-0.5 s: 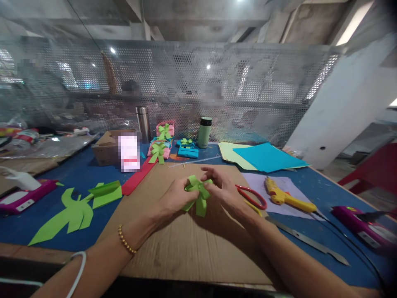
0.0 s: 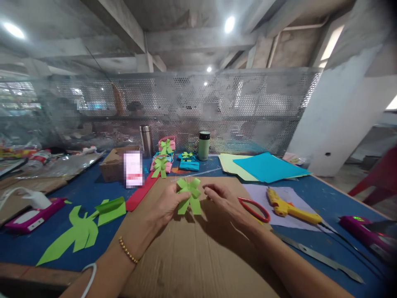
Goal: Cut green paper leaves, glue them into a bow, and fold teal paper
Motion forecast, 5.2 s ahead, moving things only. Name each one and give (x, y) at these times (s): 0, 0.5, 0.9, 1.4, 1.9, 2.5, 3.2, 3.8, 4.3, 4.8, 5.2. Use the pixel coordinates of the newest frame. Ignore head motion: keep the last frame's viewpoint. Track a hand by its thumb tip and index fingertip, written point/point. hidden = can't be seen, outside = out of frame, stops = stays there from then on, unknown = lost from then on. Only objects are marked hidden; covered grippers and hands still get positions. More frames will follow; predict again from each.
green paper bow: (190, 194) (198, 190) (198, 192) (183, 181) (181, 178) (174, 169) (170, 166) (164, 165) (180, 175) stops
red and yellow scissors: (249, 207) (249, 207) (249, 207) (249, 207) (249, 207) (249, 207) (227, 202) (202, 202) (206, 201) (205, 200) (203, 202)
left hand: (195, 194)/(193, 187) (202, 200)/(202, 189) (199, 198)/(196, 197) (183, 186)/(181, 184) (179, 183)/(176, 184) (170, 176)/(165, 177) (169, 173)/(165, 175) (166, 171)/(162, 172) (183, 181)/(178, 181) (186, 182)/(183, 183) (186, 182)/(183, 183)
right hand: (204, 189)/(201, 191) (202, 200)/(197, 187) (205, 203)/(197, 189) (208, 190)/(210, 197) (214, 182)/(221, 191) (221, 193)/(212, 187) (235, 208)/(232, 198) (200, 203)/(198, 200) (203, 206)/(202, 207) (205, 205)/(206, 212) (202, 206)/(204, 212)

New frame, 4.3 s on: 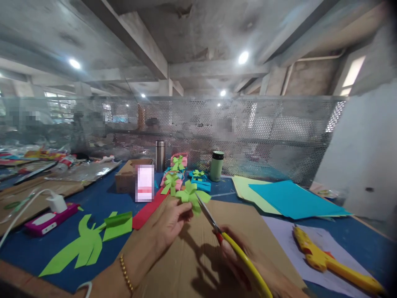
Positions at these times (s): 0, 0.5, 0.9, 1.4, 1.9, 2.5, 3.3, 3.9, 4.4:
green paper bow: (192, 196) (191, 196) (191, 196) (191, 196) (191, 195) (182, 188) (189, 194) stops
red and yellow scissors: (221, 233) (221, 232) (220, 235) (220, 236) (220, 236) (225, 234) (225, 238) stops
left hand: (194, 204)/(189, 203) (198, 205)/(193, 205) (197, 206)/(194, 206) (197, 206)/(193, 206) (197, 206)/(192, 207) (184, 196)/(182, 197) (187, 202)/(187, 204) stops
right hand: (216, 239)/(213, 238) (218, 238)/(218, 246) (215, 240)/(216, 245) (216, 242)/(215, 245) (215, 241)/(215, 248) (221, 239)/(219, 238) (219, 243)/(218, 246) stops

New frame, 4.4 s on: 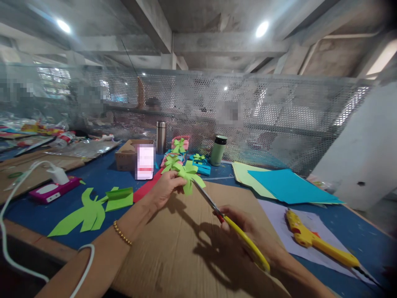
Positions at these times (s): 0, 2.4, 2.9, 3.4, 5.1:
green paper bow: (190, 175) (199, 193) (181, 189) (184, 199) (184, 199)
red and yellow scissors: (223, 218) (241, 222) stops
teal paper box: (204, 170) (204, 170) (204, 170) (191, 161) (211, 196)
right hand: (215, 222)/(217, 223) (205, 201)/(203, 203) (211, 165)/(214, 164) (203, 155)/(205, 154) (245, 173)/(239, 179)

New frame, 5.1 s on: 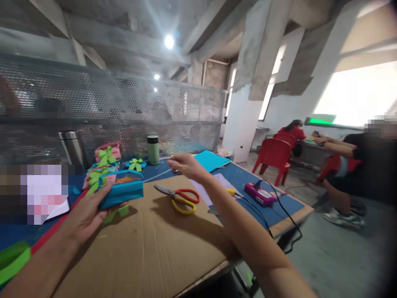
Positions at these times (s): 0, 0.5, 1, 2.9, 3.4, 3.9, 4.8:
teal paper box: (122, 192) (128, 196) (111, 194) hidden hidden hidden (112, 196)
yellow hot glue gun: (231, 191) (216, 188) (214, 182) (159, 188) (156, 191) (160, 188) (156, 193)
right hand: (169, 161)/(167, 167) (225, 189)/(221, 186) (215, 184)/(217, 184) (161, 199)/(159, 198) (158, 201)/(156, 201) (163, 199)/(161, 201) (159, 202)/(157, 203)

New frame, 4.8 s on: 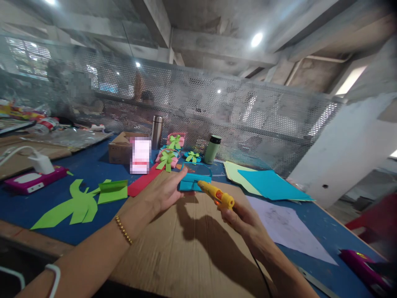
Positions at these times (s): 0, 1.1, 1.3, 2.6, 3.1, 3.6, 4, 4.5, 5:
green paper bow: hidden hidden hidden (177, 184) (181, 183) (194, 188) (211, 195) (202, 195) (201, 196)
teal paper box: (194, 182) (189, 186) (190, 187) (175, 157) (173, 157) (175, 161) (188, 173) (198, 180) (199, 186)
yellow hot glue gun: (218, 196) (323, 239) (304, 236) (307, 240) stops
left hand: (191, 168)/(199, 170) (184, 171)/(191, 166) (183, 171)/(193, 170) (163, 146)/(170, 147) (161, 146)/(168, 146) (163, 149)/(169, 148) (181, 159)/(184, 158) (191, 168)/(199, 168) (198, 173)/(206, 173)
right hand: (222, 208)/(216, 206) (322, 246)/(314, 242) (308, 246)/(301, 239) (182, 172)/(184, 173) (184, 173)/(185, 174) unknown

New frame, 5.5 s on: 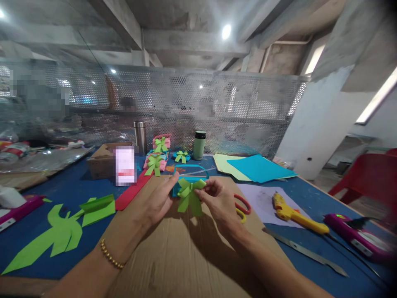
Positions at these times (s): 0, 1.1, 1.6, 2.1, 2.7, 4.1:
green paper bow: (190, 195) (191, 194) (191, 194) (191, 194) (184, 187) (185, 189)
left hand: (183, 172)/(191, 171) (184, 173)/(194, 172) (183, 174)/(192, 176) (182, 172)/(192, 171) (173, 169)/(178, 167) (174, 168)/(181, 169)
right hand: (195, 189)/(202, 187) (196, 189)/(203, 188) (196, 189)/(202, 187) (197, 185)/(202, 186) (217, 173)/(214, 174) (198, 187)/(201, 195)

